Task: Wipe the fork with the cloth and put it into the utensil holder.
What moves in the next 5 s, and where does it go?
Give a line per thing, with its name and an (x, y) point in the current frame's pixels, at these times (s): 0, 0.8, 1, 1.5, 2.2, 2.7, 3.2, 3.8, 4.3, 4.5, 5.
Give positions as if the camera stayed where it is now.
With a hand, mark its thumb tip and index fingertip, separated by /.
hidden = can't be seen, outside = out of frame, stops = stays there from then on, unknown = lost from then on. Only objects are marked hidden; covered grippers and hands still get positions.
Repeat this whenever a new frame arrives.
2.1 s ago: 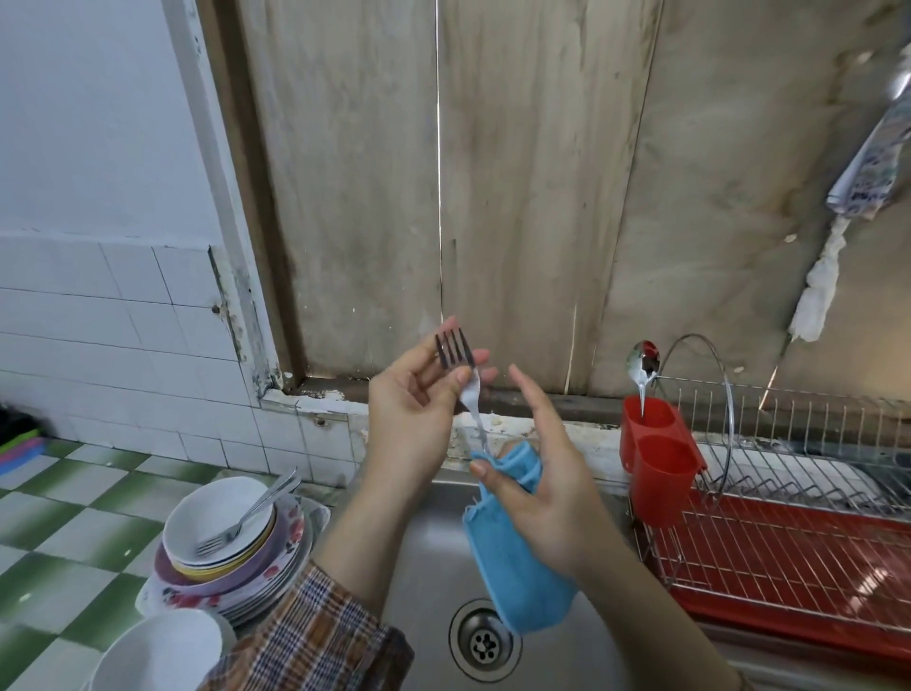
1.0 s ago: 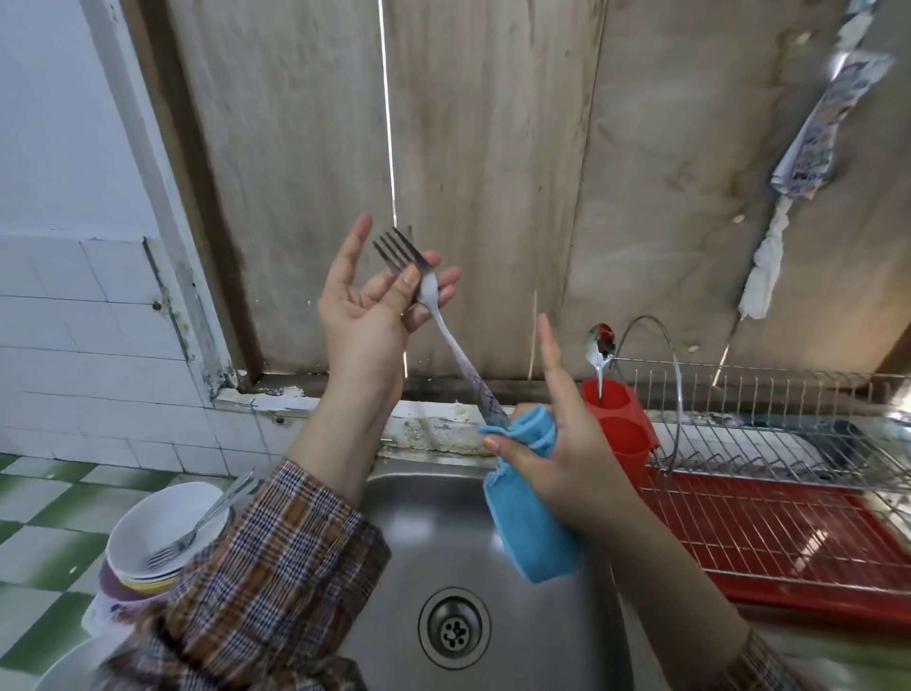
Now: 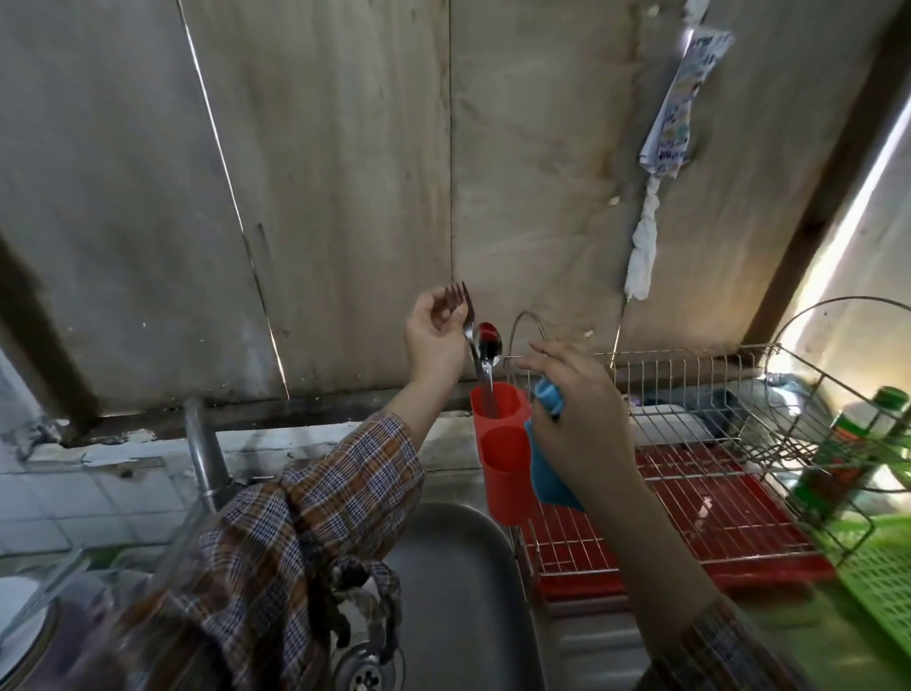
blue cloth: (545, 456) (545, 466) (542, 460) (470, 507) outside outside outside (100, 670) (199, 621) (248, 623) (339, 590)
metal fork with patterned handle: (475, 352) (478, 382) (468, 369) stops
metal fork with patterned handle: hidden hidden hidden hidden hidden (30, 604) (46, 605) outside (207, 498) (261, 488) (354, 448)
left hand: (460, 311)/(458, 293) (477, 369)/(472, 368) (456, 374)/(454, 360) (335, 442)/(337, 382) outside outside outside outside (191, 586)/(191, 578) (250, 567)/(260, 549) (336, 525)/(323, 517)
right hand: (534, 400)/(522, 362) (529, 415)/(512, 377) (532, 421)/(519, 373) (458, 466)/(438, 394) outside outside outside (118, 597)/(153, 577) (196, 559)/(198, 557) (252, 529)/(234, 517) (294, 654)/(312, 502)

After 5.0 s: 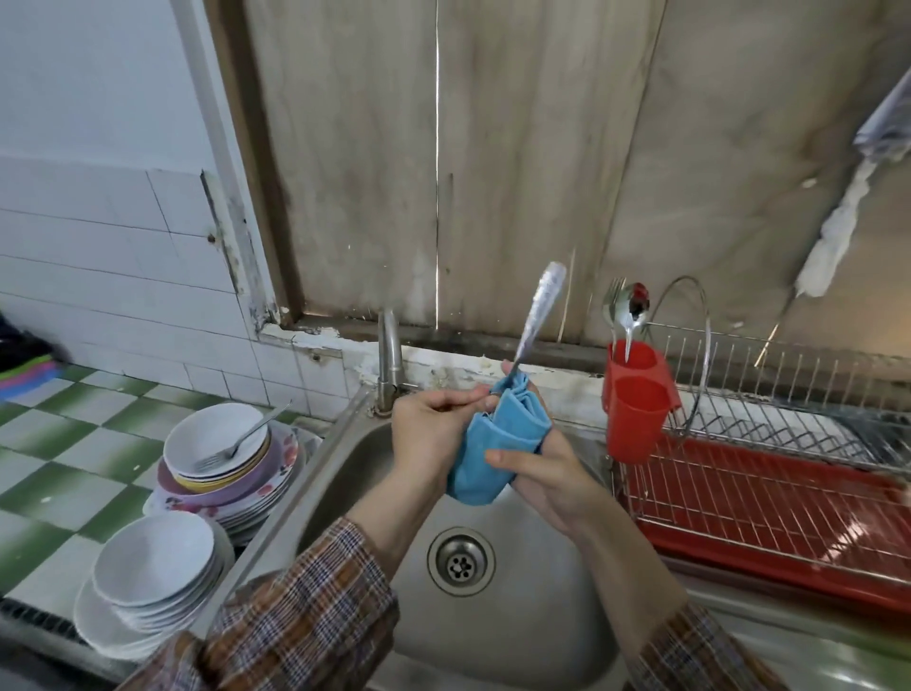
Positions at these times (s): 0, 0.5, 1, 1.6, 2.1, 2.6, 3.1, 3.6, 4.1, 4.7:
blue cloth: (498, 442) (488, 412) (447, 406) (462, 394) (468, 391) (510, 380) (510, 314) (479, 315) (505, 319) (530, 341)
metal fork with patterned handle: (524, 346) (486, 321) (433, 284) (441, 282) (447, 273) (446, 258) (505, 296) (478, 307) (460, 337) (418, 282)
left hand: (497, 403)/(490, 393) (478, 328)/(466, 256) (437, 283)/(410, 227) (446, 281)/(413, 219) (463, 293)/(436, 222) (449, 269)/(438, 196) (479, 334)/(497, 350) (440, 345)/(469, 348) (429, 356)/(466, 308) (332, 183)/(337, 169)
right hand: (468, 466)/(483, 381) (486, 371)/(496, 358) (431, 384)/(449, 353) (451, 358)/(472, 357) (458, 350)/(474, 337) (511, 329)/(517, 343) (497, 264)/(529, 238) (451, 286)/(485, 246) (465, 291)/(488, 269) (532, 270)/(549, 264)

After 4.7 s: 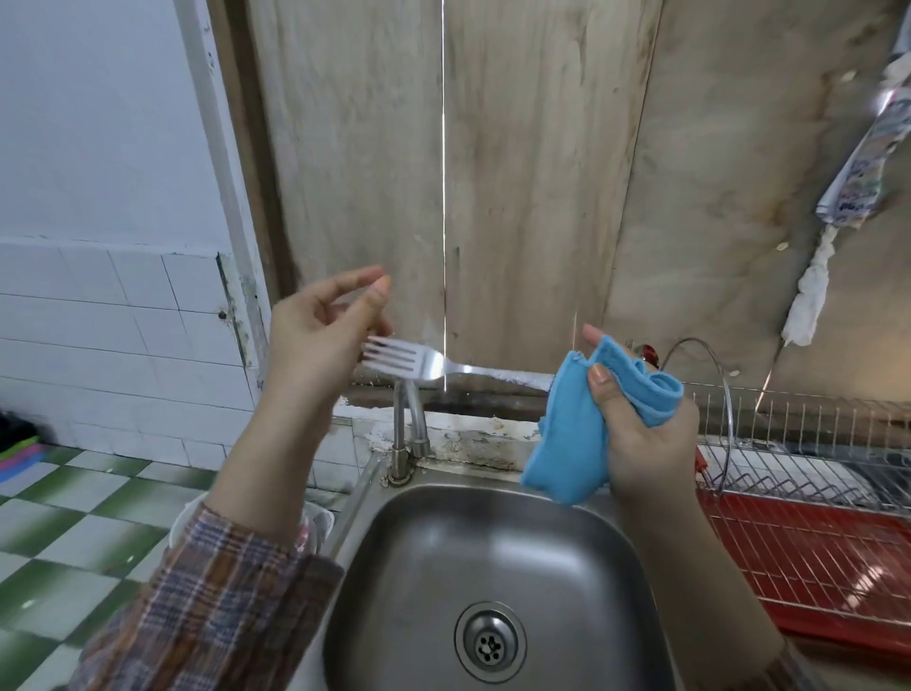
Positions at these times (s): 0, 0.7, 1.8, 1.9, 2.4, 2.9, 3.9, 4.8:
blue cloth: (581, 422) (517, 519) (549, 409) (546, 417) (550, 445) (488, 499) (531, 407) (602, 445)
metal fork with patterned handle: (467, 369) (458, 362) (512, 413) (507, 413) (465, 314) (434, 301) (535, 392) (486, 404)
left hand: (389, 285)/(389, 270) (461, 350)/(423, 285) (488, 441)/(525, 381) (479, 439)/(525, 391) (473, 317)/(472, 260) (451, 349)/(412, 264) (491, 451)/(536, 459) (458, 408)/(500, 398)
right hand: (583, 359)/(586, 346) (479, 488)/(483, 415) (522, 356)/(531, 341) (506, 385)/(520, 360) (547, 375)/(555, 386) (478, 431)/(482, 398) (519, 372)/(552, 334) (583, 371)/(603, 419)

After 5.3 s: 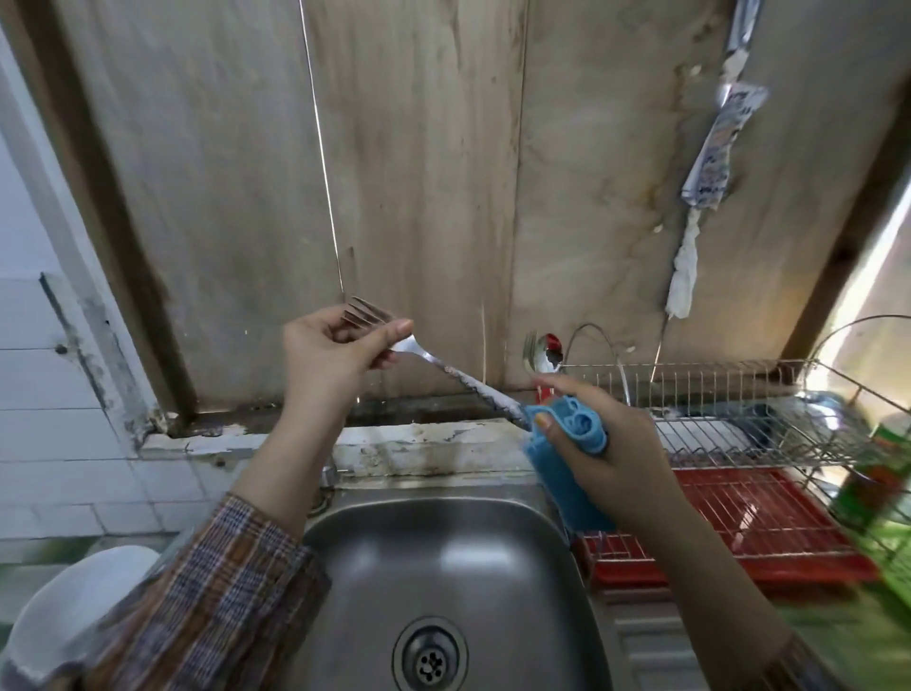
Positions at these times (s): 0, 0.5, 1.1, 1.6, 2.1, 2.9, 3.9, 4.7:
blue cloth: (567, 459) (623, 421) (615, 400) (620, 407) (440, 514) (133, 603) (201, 597) (412, 569)
metal fork with patterned handle: (440, 365) (552, 366) (576, 414) stops
metal fork with patterned handle: (128, 596) (128, 596) (128, 596) (128, 596) (128, 596) (134, 585) (114, 523) (411, 464)
left hand: (408, 326)/(394, 324) (544, 327)/(540, 325) (584, 400)/(568, 399) (547, 413)/(528, 376) (366, 560)/(357, 502) (120, 631)/(99, 629) (117, 568)/(112, 561) (358, 533)/(357, 483)
right hand: (535, 413)/(533, 378) (603, 387)/(608, 350) (593, 398)/(608, 353) (598, 404)/(616, 358) (445, 516)/(417, 458) (142, 622)/(105, 557) (186, 564)/(202, 534) (382, 522)/(391, 506)

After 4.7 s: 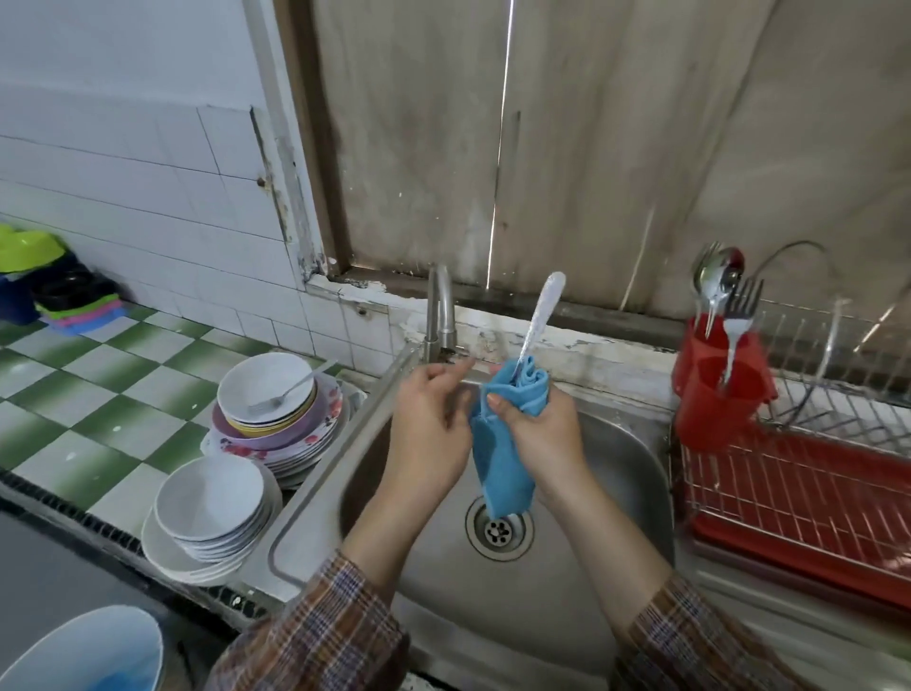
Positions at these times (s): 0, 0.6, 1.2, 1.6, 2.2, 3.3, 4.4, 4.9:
blue cloth: (505, 439) (518, 423) (535, 396) (547, 418) (552, 407) (596, 331) (596, 359) (604, 334)
metal fork with patterned handle: (528, 346) (467, 278) (513, 261) (525, 289) (531, 252) (467, 312) (466, 320) (500, 309)
left hand: (464, 391)/(473, 347) (478, 276)/(443, 200) (531, 271)/(512, 204) (544, 297)/(521, 233) (536, 286)/(526, 221) (433, 310)/(481, 231) (442, 304)/(516, 203) (463, 321)/(498, 305)
right hand: (488, 390)/(500, 378) (482, 378)/(496, 365) (493, 350)/(510, 338) (507, 370)/(519, 364) (529, 353)/(553, 364) (546, 302)/(538, 284) (515, 339)/(538, 331) (614, 258)/(628, 261)

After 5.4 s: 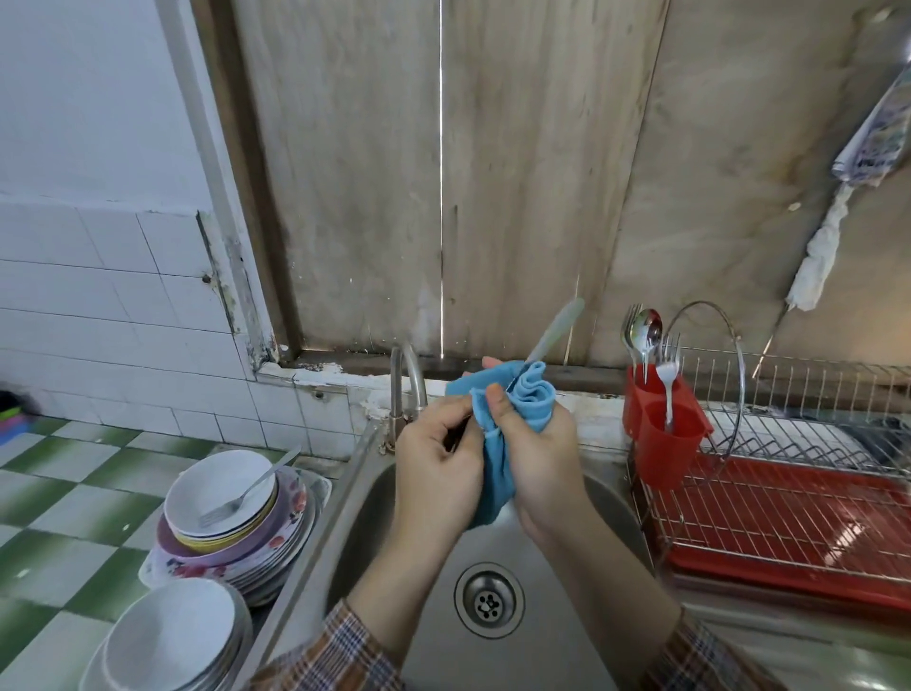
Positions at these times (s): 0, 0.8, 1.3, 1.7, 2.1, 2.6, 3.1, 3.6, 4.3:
blue cloth: (501, 425) (495, 481) (510, 483) (487, 496) (464, 486) (552, 406) (533, 383) (523, 395) (541, 400)
metal fork with patterned handle: (522, 370) (433, 357) (441, 359) (397, 351) (383, 351) (452, 394) (473, 389) (457, 360) (488, 398)
left hand: (484, 409)/(512, 394) (425, 325)/(387, 260) (439, 326)/(390, 259) (382, 306)/(320, 255) (369, 313)/(311, 253) (410, 395)/(386, 389) (445, 426)/(461, 391) (440, 408)/(444, 357) (445, 427)/(475, 386)
right hand: (485, 390)/(482, 369) (444, 437)/(452, 435) (446, 436)/(467, 442) (441, 440)/(461, 445) (412, 427)/(426, 443) (532, 345)/(544, 353) (538, 320)/(551, 316) (564, 343)/(588, 328) (531, 327)/(543, 327)

